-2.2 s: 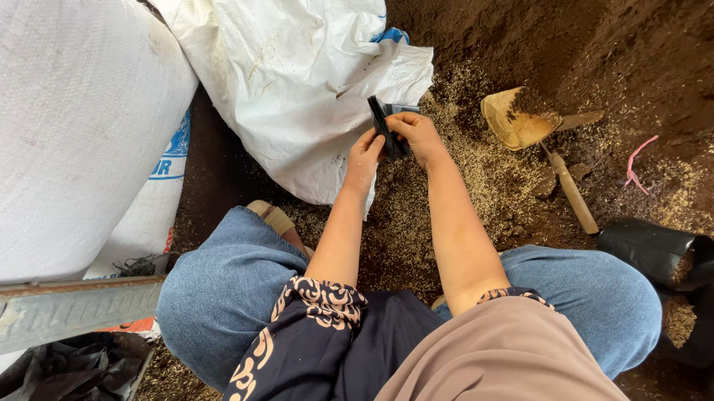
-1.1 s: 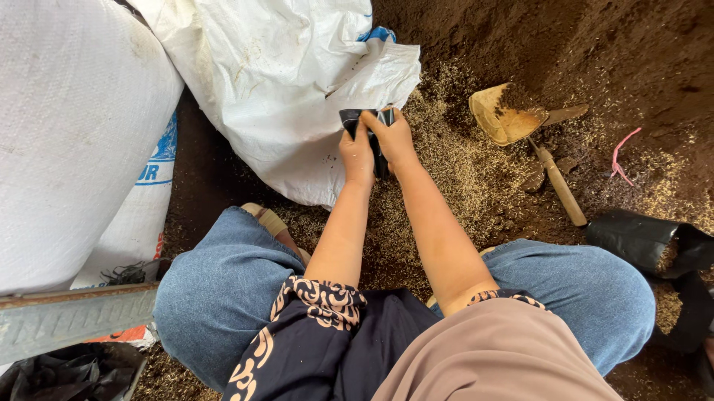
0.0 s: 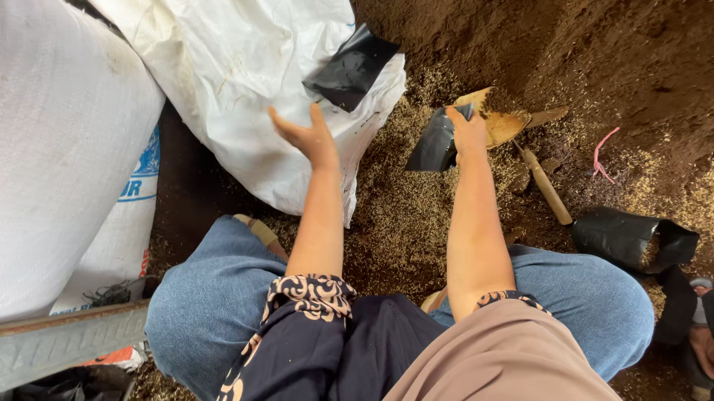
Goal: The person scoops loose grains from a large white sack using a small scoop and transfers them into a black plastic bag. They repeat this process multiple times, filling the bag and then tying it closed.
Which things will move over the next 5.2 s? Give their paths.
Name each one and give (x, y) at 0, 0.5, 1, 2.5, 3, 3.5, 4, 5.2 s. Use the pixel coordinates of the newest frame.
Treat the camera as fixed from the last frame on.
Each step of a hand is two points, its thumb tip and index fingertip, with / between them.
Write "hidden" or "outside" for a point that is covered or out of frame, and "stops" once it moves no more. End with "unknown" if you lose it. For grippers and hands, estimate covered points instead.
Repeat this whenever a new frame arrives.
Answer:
black plastic planting bag: (437, 141) (409, 141) (379, 163) (389, 166) (375, 163) (396, 167) (380, 169) (391, 184)
flat black plastic bag: (350, 68) (341, 89) stops
left hand: (317, 104)/(275, 105) (358, 143)/(368, 144) (385, 156)/(381, 163) (372, 141)/(365, 141) (334, 162)/(341, 157) (376, 171)/(365, 166) (358, 172)/(351, 167) (356, 186)/(349, 179)
right hand: (449, 108)/(451, 112) (448, 113)/(448, 112) (393, 136)/(401, 142) (402, 158)/(407, 148) (406, 164)/(402, 153) (429, 152)/(425, 150) (403, 165)/(407, 163) (430, 178)/(431, 166)

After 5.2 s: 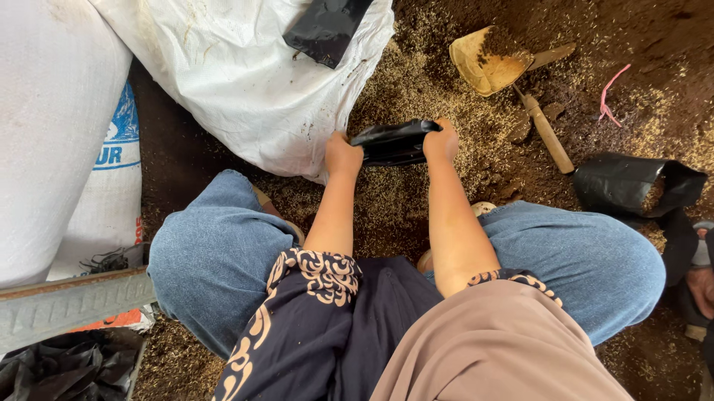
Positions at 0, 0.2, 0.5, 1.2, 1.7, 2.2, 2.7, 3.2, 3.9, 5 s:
black plastic planting bag: (393, 144) (388, 145) (387, 140) (384, 146) (380, 144) (403, 105) (512, 210) stops
yellow plastic scoop: (488, 61) (488, 61) (488, 61) (488, 61) (488, 61) (488, 61) (496, 65) (545, 119) (454, 121) (473, 141)
left hand: (355, 147)/(348, 140) (361, 139)/(347, 136) (352, 147)/(345, 132) (366, 144)/(350, 135) (361, 137)/(344, 135) (387, 112)/(373, 118) (360, 121)/(375, 126) (380, 130)/(383, 135) (414, 152)/(405, 145) (431, 126)/(413, 116)
right hand: (434, 135)/(435, 122) (418, 139)/(427, 130) (426, 131)/(430, 123) (380, 158)/(383, 139) (403, 129)/(397, 122) (484, 100)/(487, 105) (512, 100)/(506, 105) (592, 122)/(587, 124) (457, 107)/(484, 93) (481, 135)/(501, 120)

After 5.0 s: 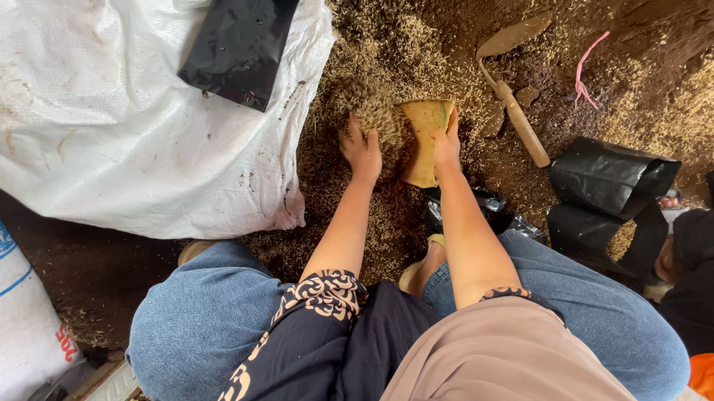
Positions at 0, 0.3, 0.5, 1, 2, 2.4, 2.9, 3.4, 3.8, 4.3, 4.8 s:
black plastic planting bag: (480, 209) (480, 209) (480, 209) (456, 206) (333, 157) (326, 151) (315, 140) (341, 115) (328, 143) (315, 154) (317, 155)
yellow plastic scoop: (426, 140) (424, 144) (429, 142) (425, 135) (425, 135) (417, 141) (430, 137) (416, 140) (394, 132) (360, 124) (421, 135)
left hand: (374, 129)/(350, 114) (392, 132)/(372, 114) (375, 137)/(361, 113) (347, 144)/(345, 133) (302, 167)/(291, 143) (291, 143)/(277, 132) (286, 134)/(270, 124) (350, 127)/(337, 108) (349, 161)/(344, 146) (291, 159)/(281, 149) (291, 173)/(288, 160)
right hand: (434, 132)/(456, 106) (425, 124)/(449, 111) (432, 116)/(455, 111) (462, 201)/(471, 191) (334, 155)/(335, 140) (412, 124)/(443, 120) (439, 141)/(440, 140) (432, 143)/(444, 137) (390, 128)/(429, 115) (347, 141)/(395, 93) (370, 128)/(372, 119)

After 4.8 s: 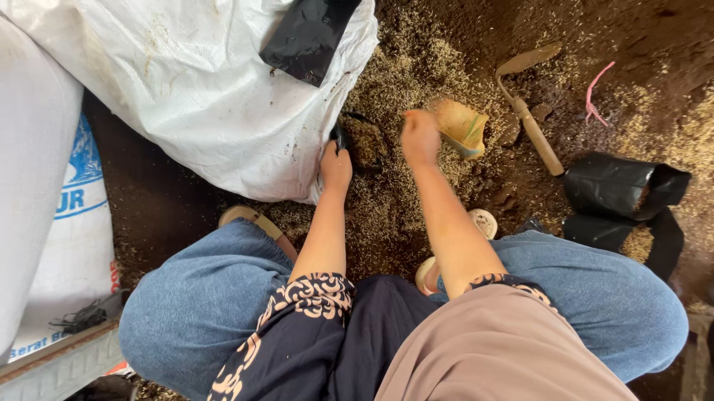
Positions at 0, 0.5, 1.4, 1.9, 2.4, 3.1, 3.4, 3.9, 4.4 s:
black plastic planting bag: (361, 143) (358, 136) (357, 140) (364, 145) (364, 145) (364, 145) (364, 145) (353, 132) (347, 140)
yellow plastic scoop: (459, 127) (459, 127) (459, 127) (446, 135) (469, 136) (445, 161) (451, 140) (397, 142) (365, 113)
left hand: (340, 150)/(337, 142) (326, 144)/(322, 145) (330, 137)/(325, 142) (364, 195)/(349, 189) (378, 185)/(337, 180) (434, 155)/(420, 149) (416, 142)/(417, 132) (345, 144)/(334, 139) (330, 139)/(324, 137)
right hand: (411, 121)/(413, 115) (393, 113)/(395, 110) (388, 116)/(393, 116) (455, 146)/(467, 146) (493, 147)/(501, 116) (452, 148)/(462, 150) (465, 133)/(461, 142) (414, 119)/(428, 126) (352, 111)/(398, 83)

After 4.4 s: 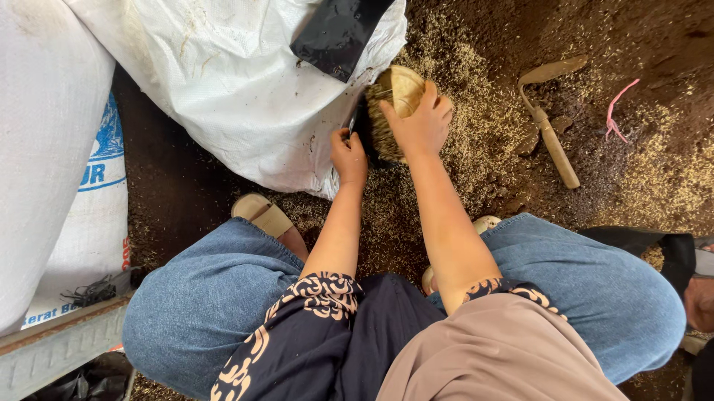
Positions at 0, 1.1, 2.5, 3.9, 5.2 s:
black plastic planting bag: (368, 136) (373, 131) (369, 124) (401, 130) (430, 107)
yellow plastic scoop: (396, 109) (471, 109) (400, 100) (509, 116) (509, 116)
left hand: (354, 133)/(348, 131) (441, 94)/(427, 70) (349, 107)/(346, 105) (364, 121)/(357, 119) (398, 103)/(403, 104)
right hand: (382, 107)/(432, 81) (477, 107)/(513, 94) (398, 107)/(446, 84) (440, 124)/(446, 119) (424, 117)/(427, 115)

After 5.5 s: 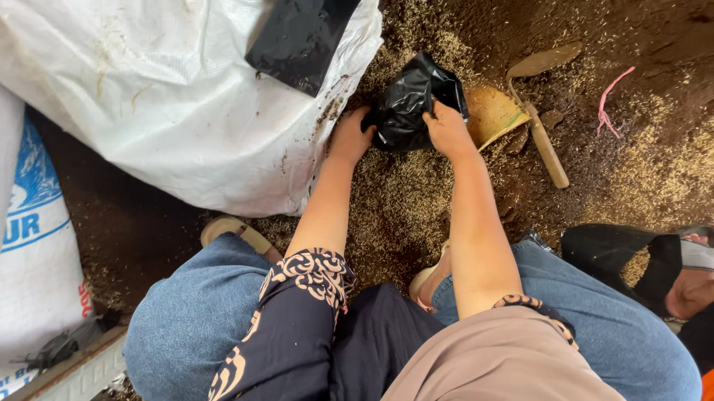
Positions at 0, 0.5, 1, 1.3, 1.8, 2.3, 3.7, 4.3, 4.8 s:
black plastic planting bag: (415, 104) (416, 104) (415, 104) (415, 111) (417, 112) (416, 111) (404, 122) (402, 116) (403, 125)
left hand: (370, 125)/(365, 108) (372, 114)/(361, 109) (377, 135)/(370, 135) (374, 133)/(366, 126) (379, 131)/(370, 119) (372, 138)/(368, 127) (377, 144)/(373, 136) (378, 164)/(370, 148) (389, 100)/(376, 97)
right hand: (425, 113)/(422, 102) (429, 120)/(426, 118) (409, 138)/(413, 128) (420, 142)/(423, 143) (408, 138)/(426, 141) (414, 132)/(420, 137) (395, 122)/(386, 131) (398, 104)/(386, 112) (417, 122)/(415, 120)

